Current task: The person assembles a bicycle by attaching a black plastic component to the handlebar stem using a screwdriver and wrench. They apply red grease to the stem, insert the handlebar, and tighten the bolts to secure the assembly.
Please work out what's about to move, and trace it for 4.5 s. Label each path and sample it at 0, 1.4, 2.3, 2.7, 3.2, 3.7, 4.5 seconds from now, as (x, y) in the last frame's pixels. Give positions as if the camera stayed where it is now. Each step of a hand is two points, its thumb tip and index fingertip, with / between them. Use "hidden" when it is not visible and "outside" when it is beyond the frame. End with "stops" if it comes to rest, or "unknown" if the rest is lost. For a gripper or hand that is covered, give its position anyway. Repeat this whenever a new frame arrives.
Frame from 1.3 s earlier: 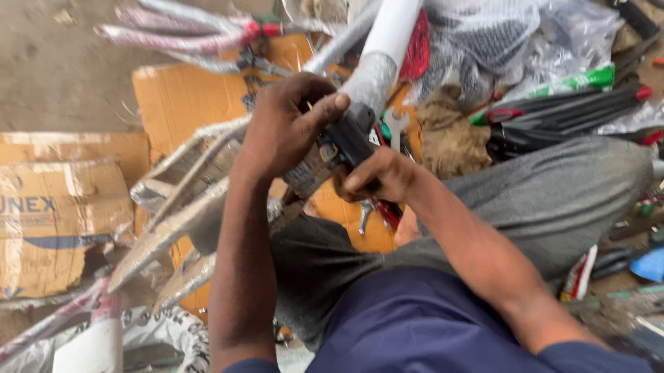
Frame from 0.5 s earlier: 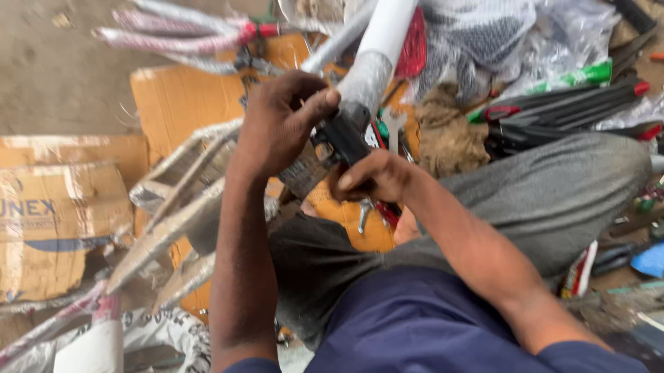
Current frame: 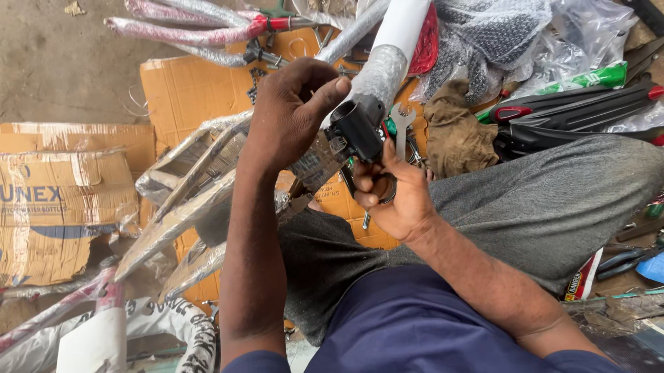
plastic-wrapped grey bicycle frame with rear carrier: (316, 130) (323, 123) (219, 68) (229, 64) (243, 58) (160, 117) (125, 152)
left hand: (348, 83)/(336, 81) (413, 212)/(399, 182) (292, 5)/(259, 9) (316, 45)/outside (223, 57)/(203, 27) unknown
right hand: (394, 140)/(367, 152) (357, 223)/(355, 200) (379, 98)/(386, 90) (376, 95)/(378, 85) outside outside (239, 119)/(232, 86)

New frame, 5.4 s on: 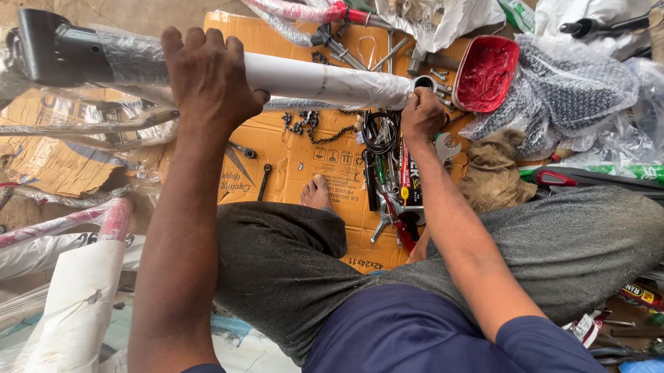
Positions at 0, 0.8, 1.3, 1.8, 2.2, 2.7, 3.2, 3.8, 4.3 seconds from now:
plastic-wrapped grey bicycle frame with rear carrier: (187, 78) (196, 78) (191, 80) (192, 86) (185, 77) (187, 84) (189, 106) (194, 88) (172, 118)
scrap of clear bubble wrap: (425, 93) (449, 98) (446, 88) hidden hidden hidden hidden outside outside
left hand: (258, 88)/(229, 58) (258, 88)/(232, 66) (257, 94)/(229, 66) (262, 94)/(235, 72) (256, 86)/(228, 57) (282, 126)/(292, 120) (237, 123)/(251, 113) (218, 103)/(223, 89) (139, 156)/(119, 77)
right hand: (415, 96)/(415, 98) (449, 107)/(460, 100) (458, 84)/(460, 82) outside (426, 52)/(430, 8) (370, 95)/(373, 80) (370, 97)/(380, 80) (381, 89)/(389, 65) (426, 65)/(418, 21)

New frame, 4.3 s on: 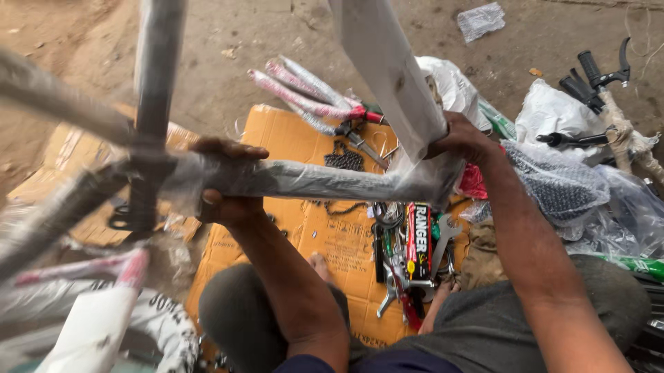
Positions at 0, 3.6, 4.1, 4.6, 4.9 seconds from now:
plastic-wrapped grey bicycle frame with rear carrier: (228, 171) (311, 193) (315, 179) (293, 189) (295, 188)
left hand: (210, 193)/(209, 137) (282, 206)/(255, 181) (292, 207)/(241, 207) (282, 211)/(261, 210) (278, 216)/(265, 204)

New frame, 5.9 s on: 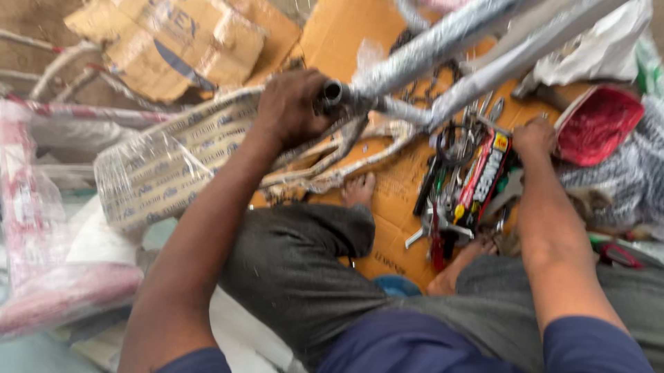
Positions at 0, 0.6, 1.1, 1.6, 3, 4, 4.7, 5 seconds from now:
plastic-wrapped grey bicycle frame with rear carrier: (376, 88) (377, 111) (396, 107) (385, 114) (373, 114) (380, 107) (389, 105) (394, 104)
small metal clamp bolt: hidden (509, 133) (357, 129) (348, 134) (354, 151) (346, 127) (327, 112) (333, 120)
small metal nut: hidden hidden hidden hidden (356, 152) (348, 127) (371, 140) (373, 141)
left hand: (345, 116)/(324, 102) (345, 141)/(328, 114) (342, 126)/(337, 98) (350, 135)/(343, 128) (352, 142)/(352, 135) (342, 116)/(338, 128) (323, 90)/(331, 91) (338, 99)/(351, 104)
right hand: (518, 126)/(526, 123) (499, 130)/(506, 128) (365, 127)/(368, 124) (362, 136)/(362, 130) (371, 141)/(359, 146) (343, 135)/(347, 120) (370, 149)/(376, 138) (369, 149)/(376, 138)

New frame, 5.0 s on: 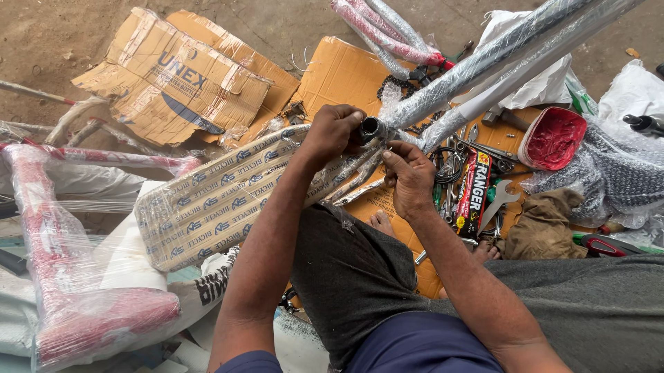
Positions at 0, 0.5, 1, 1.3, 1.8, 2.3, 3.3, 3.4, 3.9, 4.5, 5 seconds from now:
small metal clamp bolt: (354, 131) (363, 140) (372, 139) hidden hidden hidden hidden hidden (361, 146) stops
small metal nut: (388, 148) (384, 147) (375, 141) (368, 142) (370, 139) hidden hidden hidden (371, 141) stops
left hand: (360, 113)/(368, 119) (356, 114)/(364, 122) (359, 112)/(356, 119) (369, 117)/(356, 124) (372, 118)/(355, 128) (374, 118)/(355, 129) (358, 114)/(358, 124) (358, 114)/(358, 123) (362, 115)/(361, 125) (358, 116)/(358, 125) (356, 118)/(356, 129)
right hand: (386, 154)/(389, 146) (383, 152)/(386, 143) (373, 148)/(377, 135) (367, 146)/(372, 135) (367, 143)/(373, 135) (367, 141)/(371, 138) (396, 166)/(391, 158) (398, 182)/(393, 171) (373, 143)/(378, 134) (364, 146)/(375, 142) (359, 150)/(371, 146)

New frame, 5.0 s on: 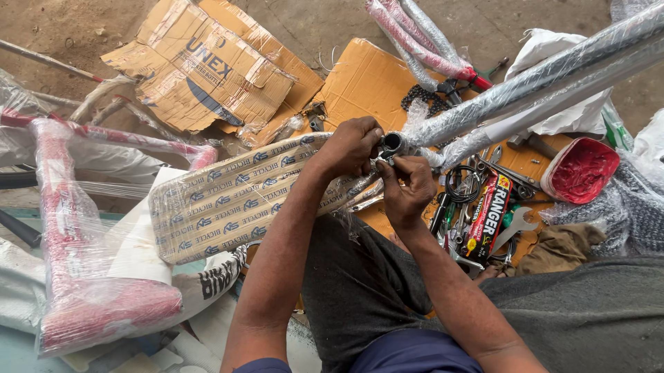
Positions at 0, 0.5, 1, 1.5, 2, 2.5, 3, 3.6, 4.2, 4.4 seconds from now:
plastic-wrapped grey bicycle frame with rear carrier: (423, 135) (424, 135) (425, 136) (423, 134) (419, 139) (416, 135) (414, 136) (414, 137) (420, 128) (420, 120)
black tubular socket wrench: (439, 214) (439, 214) (439, 214) (439, 214) (439, 214) (439, 214) (439, 214) (434, 214) (445, 179) (447, 145)
left hand: (380, 132)/(378, 142) (379, 133)/(380, 142) (380, 133)/(380, 142) (380, 131)/(376, 143) (376, 134)/(376, 146) (375, 130)/(375, 143) (371, 128)/(370, 142) (375, 130)/(368, 139) (396, 147)/(383, 134) (393, 147)/(391, 123)
right hand: (379, 166)/(392, 164) (382, 166)/(388, 162) (400, 162)/(401, 169) (381, 179)/(397, 159) (385, 171)/(396, 167) (378, 158)/(390, 164) (371, 160)/(381, 164) (423, 214)/(437, 211) (430, 188)/(433, 186) (424, 161)/(429, 148)

